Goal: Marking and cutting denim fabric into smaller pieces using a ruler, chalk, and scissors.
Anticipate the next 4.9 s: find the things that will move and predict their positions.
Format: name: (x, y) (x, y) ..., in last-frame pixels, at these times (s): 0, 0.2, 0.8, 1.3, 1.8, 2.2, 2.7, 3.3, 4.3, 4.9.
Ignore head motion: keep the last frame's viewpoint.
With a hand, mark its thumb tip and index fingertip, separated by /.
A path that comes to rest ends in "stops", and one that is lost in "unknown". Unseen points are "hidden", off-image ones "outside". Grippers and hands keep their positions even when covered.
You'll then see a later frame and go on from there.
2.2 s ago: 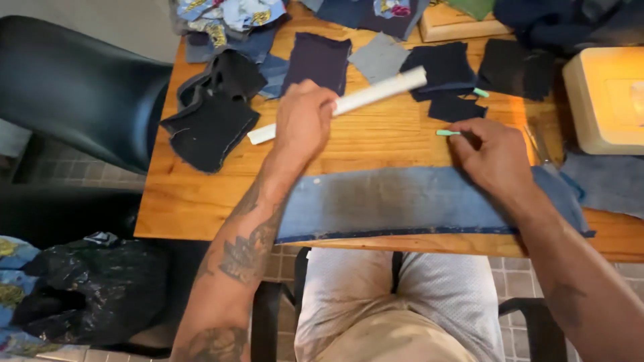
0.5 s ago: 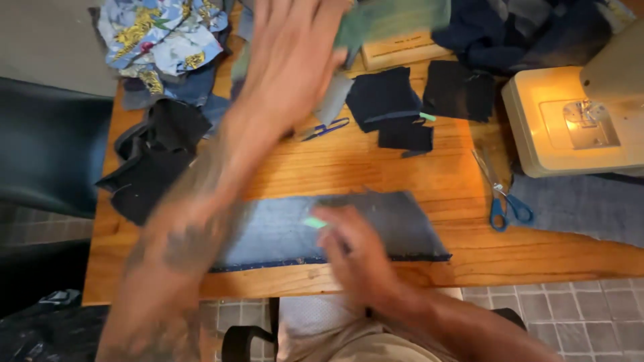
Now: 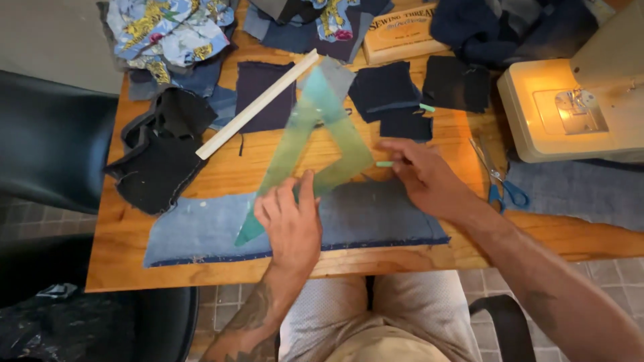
green transparent set square: (314, 151) (311, 154) (305, 163) (297, 172) (297, 180) (299, 178) (298, 183) (341, 211) (347, 211) (351, 211)
light green chalk stick: (384, 164) (385, 165) (414, 161) (384, 179) (441, 188) (389, 168) (454, 153) (443, 207) (404, 228) (408, 229)
long light blue denim strip with dark hem: (297, 223) (295, 227) (298, 225) (295, 229) (292, 226) (294, 230) (330, 214) stops
left hand: (318, 197)/(309, 174) (316, 190)/(305, 171) (314, 196)/(301, 174) (304, 209)/(293, 185) (298, 212)/(294, 189) (295, 205)/(293, 189) (318, 223)/(300, 179) (361, 247)/(354, 218) (245, 250)/(253, 238) (243, 243)/(251, 240)
right hand: (396, 167)/(379, 147) (391, 170)/(373, 149) (427, 158)/(401, 143) (390, 186)/(374, 189) (447, 208)/(421, 189) (404, 185)/(379, 170) (462, 169)/(435, 157) (438, 227)/(427, 214) (402, 246)/(397, 237) (409, 246)/(399, 241)

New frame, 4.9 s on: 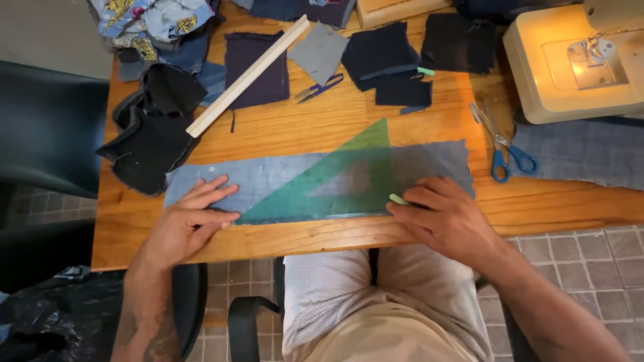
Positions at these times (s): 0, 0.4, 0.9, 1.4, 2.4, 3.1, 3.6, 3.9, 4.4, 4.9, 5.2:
green transparent set square: (340, 184) (338, 184) (336, 182) (336, 185) (337, 182) (337, 186) (337, 186) (337, 186) (333, 187) (278, 195) (275, 192)
light green chalk stick: (397, 199) (395, 199) (392, 199) (394, 198) (403, 186) (401, 204) (394, 166) (403, 126) (436, 146) stops
left hand: (232, 221)/(240, 217) (228, 218)/(237, 218) (237, 224)/(236, 215) (368, 194)/(375, 157) (392, 209)/(383, 166) (431, 278)/(407, 212) (431, 269)/(407, 212) (431, 272)/(407, 213) (360, 226)/(343, 183) (297, 227)/(292, 189) (288, 223)/(290, 189)
right hand: (399, 217)/(389, 212) (397, 218)/(385, 212) (392, 215)/(384, 209) (396, 216)/(388, 211) (411, 185)/(407, 185) (411, 199)/(402, 198) (400, 159)/(395, 159) (414, 122)/(409, 120) (449, 150)/(446, 146) stops

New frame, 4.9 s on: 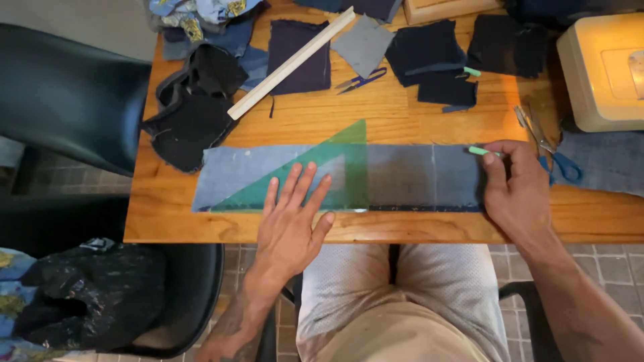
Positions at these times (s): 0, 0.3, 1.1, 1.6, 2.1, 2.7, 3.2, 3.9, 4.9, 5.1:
green transparent set square: (313, 180) (310, 177) (309, 176) (310, 174) (311, 172) (307, 174) (306, 176) (306, 176) (237, 177) (247, 176)
light green chalk stick: (479, 151) (480, 147) (372, 180) (347, 188) (347, 188) (353, 187) (360, 202) (412, 131) (465, 155) (465, 156)
long light blue denim strip with dark hem: (357, 178) (356, 174) (346, 173) (346, 173) (346, 173) (346, 173) (346, 173) (346, 173) (359, 176) (373, 174)
left hand: (332, 212)/(329, 175) (323, 208)/(327, 175) (321, 207)/(323, 174) (224, 216)/(220, 193) (213, 204)/(215, 190) (346, 192)/(354, 155) (349, 204)/(353, 156) (349, 201)/(350, 154) (224, 203)/(219, 168) (235, 207)/(230, 168)
right hand: (492, 155)/(489, 148) (492, 154)/(489, 148) (383, 191)/(368, 185) (344, 213)/(341, 199) (344, 211)/(339, 199) (362, 199)/(352, 198) (363, 196)/(362, 192) (423, 126)/(423, 125) (479, 153)/(480, 152) (480, 153)/(481, 151)

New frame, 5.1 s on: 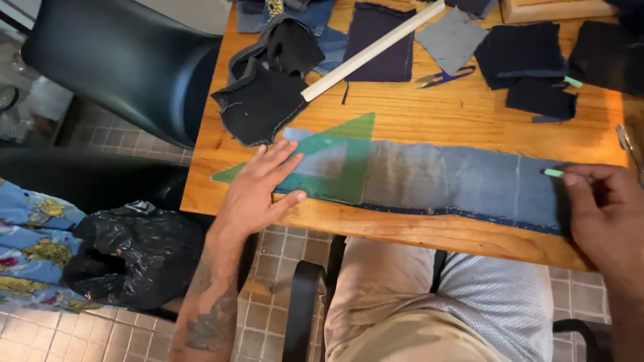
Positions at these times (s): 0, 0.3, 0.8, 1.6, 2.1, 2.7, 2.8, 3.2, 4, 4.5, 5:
green transparent set square: (315, 165) (315, 166) (346, 184) (356, 183) (354, 186) (354, 184) (353, 184) (354, 183) (348, 183) stops
light green chalk stick: (553, 173) (535, 174) (572, 172) (449, 167) (418, 200) (402, 207) (403, 205) (403, 207) (411, 205) (414, 201) (404, 213)
long light blue denim strip with dark hem: (443, 179) (443, 177) (471, 188) stops
left hand: (304, 194)/(302, 154) (305, 197)/(299, 159) (313, 228)/(293, 171) (276, 220)/(293, 214) (272, 221)/(292, 216) (270, 217)/(287, 210) (270, 217)/(286, 209) (285, 215)/(295, 199) (394, 217)/(400, 170) (394, 217)/(398, 169) (392, 218)/(394, 164)
right hand: (574, 173)/(575, 170) (554, 177)/(563, 181) (585, 182)/(595, 179) (456, 178)/(461, 170) (430, 211)/(432, 203) (415, 214)/(415, 211) (416, 213)/(416, 210) (414, 214)/(415, 211) (427, 213)/(427, 204) (426, 213)/(425, 202) (407, 208)/(406, 205)

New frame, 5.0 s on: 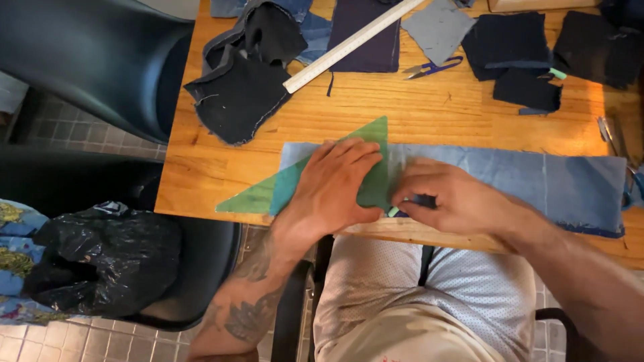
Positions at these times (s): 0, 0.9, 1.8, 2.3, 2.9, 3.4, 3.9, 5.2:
green transparent set square: (331, 181) (332, 181) (293, 194) (284, 186) stops
light green chalk stick: (392, 211) (553, 166) (575, 164) (469, 176) (325, 198) (323, 205) (323, 204) (337, 214)
long light blue denim strip with dark hem: (450, 182) (455, 181) (467, 181) (475, 183) stops
left hand: (379, 214)/(380, 159) (316, 227)/(289, 165) (231, 229)/(215, 189) (310, 230)/(303, 197) (307, 217)/(306, 197) (310, 222)/(306, 197) (311, 220)/(306, 198) (323, 212)/(321, 183)
right hand: (395, 206)/(394, 202) (566, 170)/(571, 165) (591, 167)/(584, 157) (484, 180)/(485, 170) (337, 216)/(330, 198) (333, 215)/(326, 207) (336, 213)/(328, 207) (341, 210)/(339, 204)

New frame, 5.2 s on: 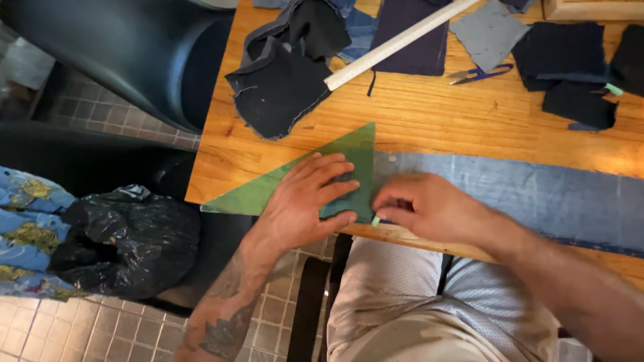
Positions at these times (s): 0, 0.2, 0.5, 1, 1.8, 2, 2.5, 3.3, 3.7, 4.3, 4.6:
green transparent set square: (316, 186) (316, 186) (319, 184) (313, 186) (477, 48) (472, 55) stops
light green chalk stick: (376, 220) (395, 170) (421, 95) (489, 126) (489, 126) (489, 126) (489, 126) outside hidden hidden hidden
long light blue denim strip with dark hem: (520, 199) (520, 199) (520, 199) (527, 202) (513, 197) (494, 195) (465, 187) (444, 180) (444, 180) (444, 180) (450, 176)
left hand: (358, 216)/(359, 186) (358, 216)/(357, 187) (357, 232)/(355, 182) (269, 209)/(298, 191) (486, 74)/(496, 23) (546, 183)/(543, 140) (491, 216)/(479, 188) outside outside outside (516, 160)/(499, 133)
right hand: (377, 215)/(375, 208) (382, 153)/(380, 147) (421, 100)/(422, 90) (537, 117)/(541, 95) outside outside outside outside outside outside (638, 240)/outside

